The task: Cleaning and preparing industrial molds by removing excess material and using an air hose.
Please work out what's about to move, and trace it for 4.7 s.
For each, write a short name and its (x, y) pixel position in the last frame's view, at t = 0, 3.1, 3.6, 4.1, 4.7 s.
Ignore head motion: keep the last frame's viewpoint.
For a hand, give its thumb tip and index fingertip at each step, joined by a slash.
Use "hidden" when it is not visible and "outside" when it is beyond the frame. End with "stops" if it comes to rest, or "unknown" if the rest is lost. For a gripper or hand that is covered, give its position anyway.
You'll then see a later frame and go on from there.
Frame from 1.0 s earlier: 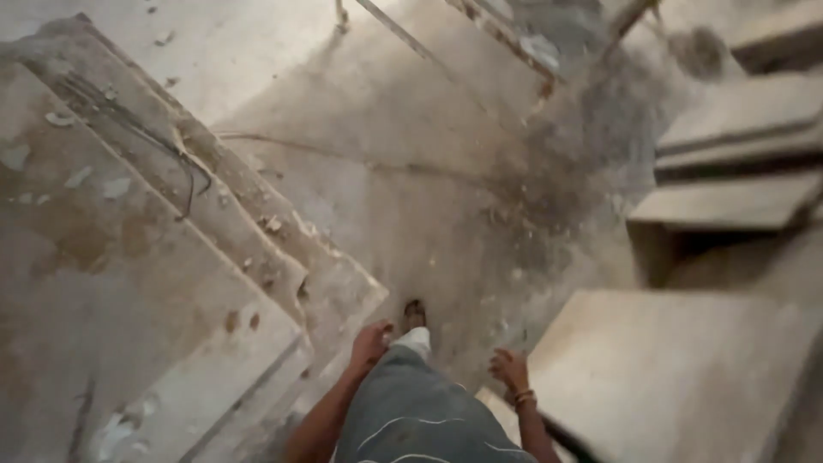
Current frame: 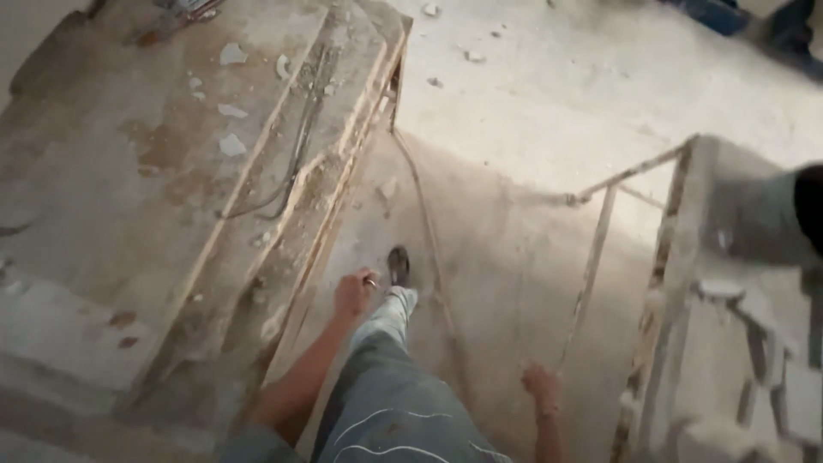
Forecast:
translucent air hose with blue nozzle: (431, 251) outside outside (506, 77) (469, 109)
left hand: (373, 283)/(379, 280) outside unknown
right hand: (525, 379)/(529, 372) (466, 22)/(464, 26) outside outside (475, 59)/(468, 57)

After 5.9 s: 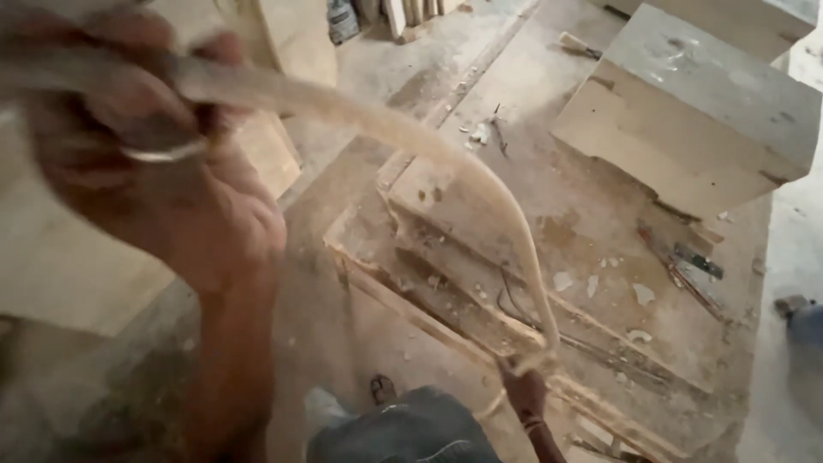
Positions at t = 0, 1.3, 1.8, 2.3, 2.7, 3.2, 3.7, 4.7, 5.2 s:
translucent air hose with blue nozzle: (444, 152) (452, 127) (485, 62) outside outside outside outside (596, 9) (647, 14)
left hand: (170, 117)/(135, 70) outside outside outside outside outside outside (642, 71)/(667, 74) (648, 63)/(671, 66)
right hand: (501, 358)/(506, 362) (528, 115)/(523, 129) (484, 74)/(481, 78) (490, 84)/(490, 85) outside outside outside (679, 21)/(660, 26) (751, 8)/(728, 17)

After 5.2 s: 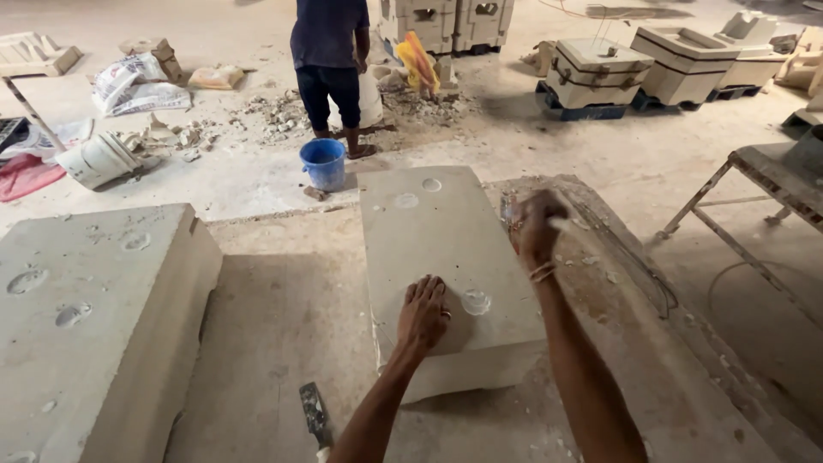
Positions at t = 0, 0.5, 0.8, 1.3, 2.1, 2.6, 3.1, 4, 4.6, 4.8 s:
translucent air hose with blue nozzle: (624, 277) (625, 337) (624, 385) (640, 286) (578, 294) (576, 297) (577, 305) (546, 301) stops
left hand: (443, 308)/(439, 282) (443, 316)/(443, 292) (431, 328)/(431, 310) (401, 328)/(372, 329) (397, 329)/(378, 336) (396, 330)/(380, 333) (395, 332)/(380, 329) (396, 333)/(375, 332) stops
right hand: (534, 195)/(527, 215) (555, 262)/(553, 282) (539, 295)/(538, 314) (522, 246)/(523, 263) (452, 240)/(455, 250) stops

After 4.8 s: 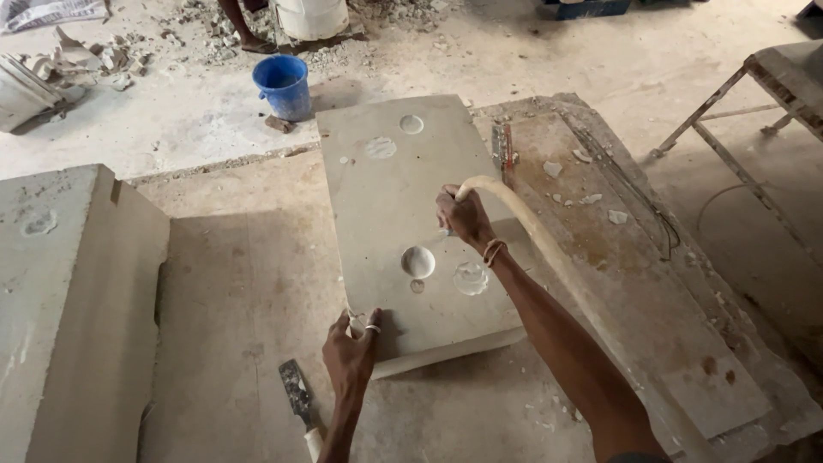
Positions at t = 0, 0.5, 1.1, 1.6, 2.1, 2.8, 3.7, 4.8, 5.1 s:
translucent air hose with blue nozzle: (559, 268) (563, 276) (572, 287) (573, 380) (588, 175) (546, 238) (524, 218) (480, 235) (506, 220)
left hand: (377, 314)/(351, 307) (377, 313)/(352, 308) (375, 309)/(354, 305) (476, 293)/(465, 249) (524, 188)/(514, 143) (351, 207)/(331, 219) (352, 203)/(337, 233) stops
right hand: (438, 197)/(446, 210) (437, 198)/(445, 211) (441, 200)/(445, 213) (429, 260)/(435, 256) (455, 183)/(439, 201) (419, 119)/(419, 142) (409, 117)/(412, 144) (397, 126)/(408, 134) (400, 121)/(410, 135)

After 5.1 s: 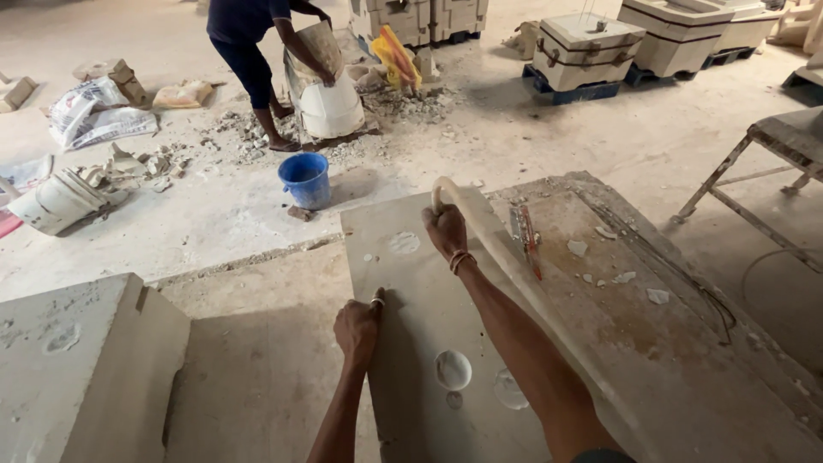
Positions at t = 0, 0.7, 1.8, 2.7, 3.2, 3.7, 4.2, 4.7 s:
translucent air hose with blue nozzle: (534, 296) (546, 306) (545, 372) outside outside outside outside outside
left hand: (382, 291)/(369, 319) (378, 291)/(362, 317) (387, 392)/(370, 384) outside outside outside outside outside
right hand: (424, 209)/(433, 220) (428, 208)/(432, 232) (420, 333)/(420, 351) outside outside outside outside outside

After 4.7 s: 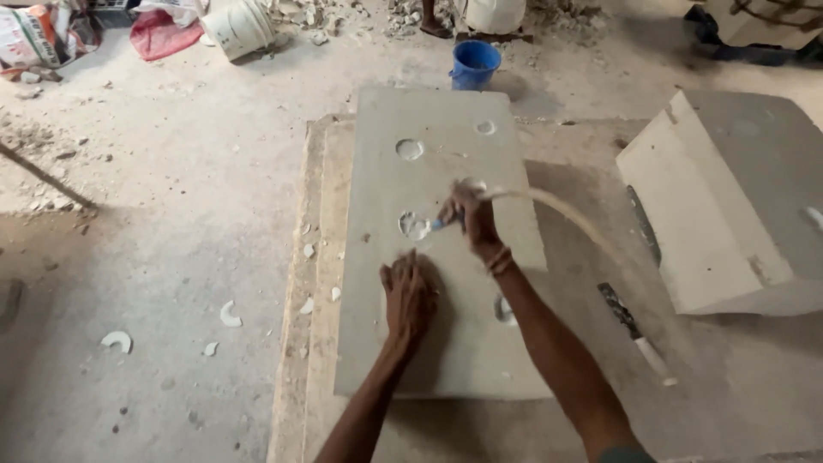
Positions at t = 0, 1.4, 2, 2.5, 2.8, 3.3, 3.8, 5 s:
translucent air hose with blue nozzle: (579, 221) (587, 351) (579, 332) (502, 255) (482, 253) (481, 249) (492, 253) (542, 360)
left hand: (428, 286)/(416, 258) (381, 294)/(351, 293) (384, 295)/(359, 312) (382, 293)/(364, 318) (384, 294)/(363, 318) (386, 297)/(364, 322) (386, 303)/(366, 331) (386, 307)/(355, 310)
right hand: (459, 182)/(459, 203) (442, 265)/(449, 289) (436, 265)/(443, 287) (431, 260)/(442, 283) (427, 263)/(435, 285) (431, 266)/(441, 290) (435, 267)/(448, 284) (432, 281)/(439, 304)

